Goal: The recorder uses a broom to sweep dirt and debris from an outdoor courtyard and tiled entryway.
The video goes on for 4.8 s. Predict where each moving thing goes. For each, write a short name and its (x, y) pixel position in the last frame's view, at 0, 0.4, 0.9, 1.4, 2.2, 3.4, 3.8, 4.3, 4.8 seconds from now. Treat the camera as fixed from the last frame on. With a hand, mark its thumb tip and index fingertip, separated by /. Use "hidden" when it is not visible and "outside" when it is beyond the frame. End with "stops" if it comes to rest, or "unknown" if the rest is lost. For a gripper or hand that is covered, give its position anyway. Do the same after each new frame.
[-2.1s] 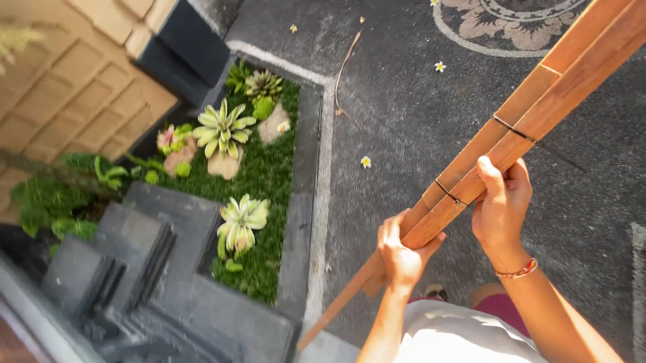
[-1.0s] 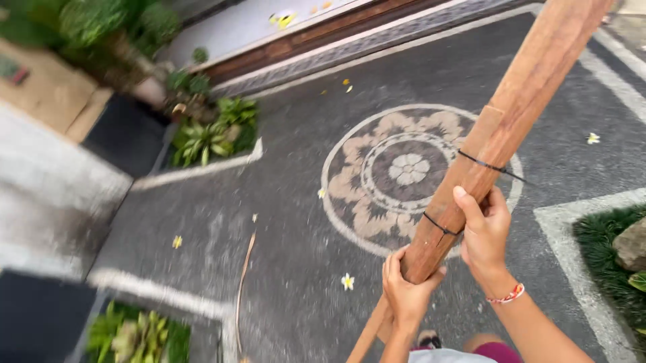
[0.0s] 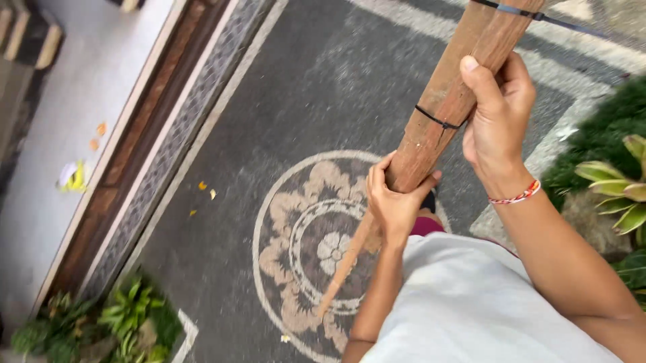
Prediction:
zip-tied bundle of wooden slats: (466, 69) outside outside outside hidden hidden hidden hidden hidden
left hand: (439, 171)/(397, 153) outside outside outside outside unknown
right hand: (475, 62)/(480, 44) outside outside outside unknown

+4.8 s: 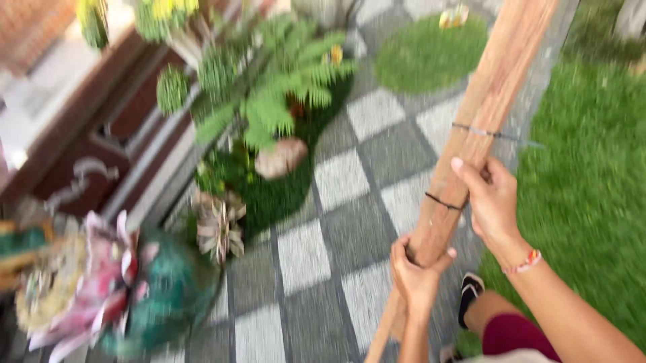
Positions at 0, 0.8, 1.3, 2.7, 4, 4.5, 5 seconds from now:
zip-tied bundle of wooden slats: (459, 163) outside outside outside outside outside outside
left hand: (453, 250)/(412, 234) outside outside outside outside outside outside
right hand: (458, 162)/(461, 154) outside outside outside outside outside outside

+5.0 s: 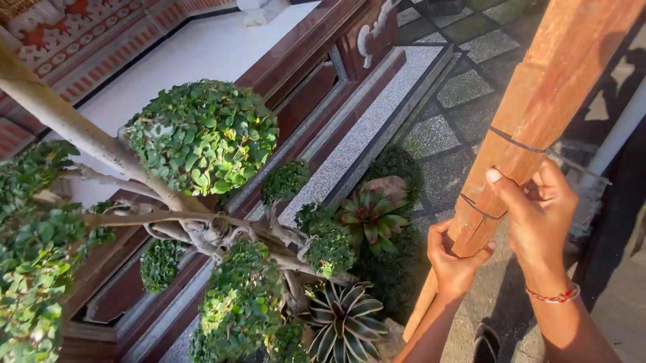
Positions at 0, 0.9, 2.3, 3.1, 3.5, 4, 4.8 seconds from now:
zip-tied bundle of wooden slats: (500, 171) outside outside outside outside outside outside
left hand: (494, 245)/(459, 224) (503, 33)/(482, 32) outside outside outside outside outside
right hand: (495, 175)/(508, 162) outside outside outside outside outside outside

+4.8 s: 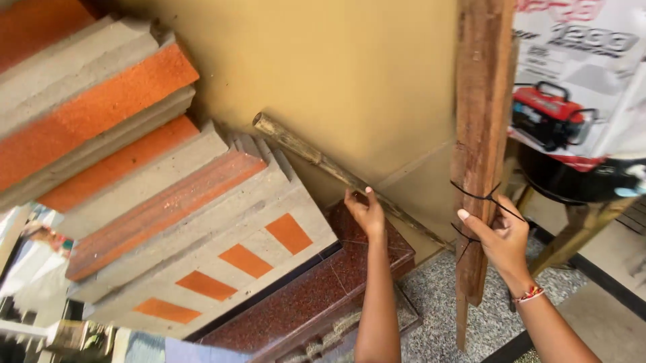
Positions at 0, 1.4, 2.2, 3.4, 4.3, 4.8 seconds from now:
zip-tied bundle of wooden slats: (474, 207) (390, 176) (387, 172) (373, 182) stops
bamboo pole: (355, 184) (347, 123) (355, 165) (332, 164) (337, 174) (337, 174)
left hand: (370, 185)/(348, 186) (376, 182)/(370, 165) (370, 181)/(354, 171) (388, 180)/(348, 178) (382, 222)/(404, 209) outside/(330, 297)
right hand: (463, 215)/(472, 193) (392, 205)/(393, 188) (387, 200)/(392, 185) (390, 212)/(391, 191) (502, 207)/(469, 193) (462, 343)/(404, 291)

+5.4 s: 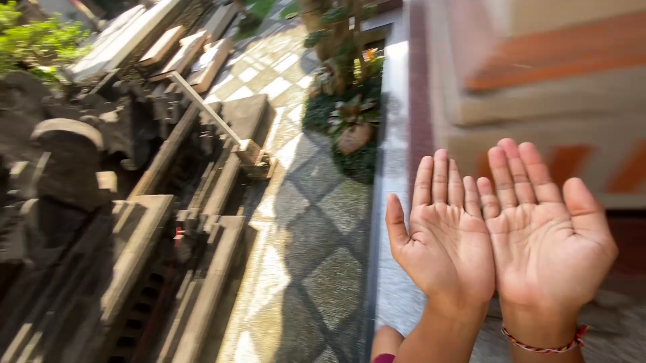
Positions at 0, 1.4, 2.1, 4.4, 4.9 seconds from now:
left hand: (388, 202)/(428, 157) (173, 68)/(184, 59) (197, 22)/(210, 19) outside outside
right hand: (577, 183)/(523, 143) (198, 40)/(198, 42) (233, 17)/(223, 12) unknown

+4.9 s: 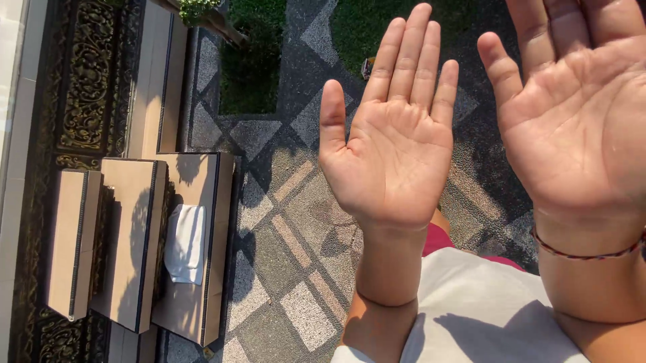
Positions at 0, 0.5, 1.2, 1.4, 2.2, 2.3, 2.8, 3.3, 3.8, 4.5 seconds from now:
left hand: (331, 84)/(400, 18) outside outside outside outside outside outside outside outside outside
right hand: (631, 19)/outside outside outside outside outside outside outside outside outside outside

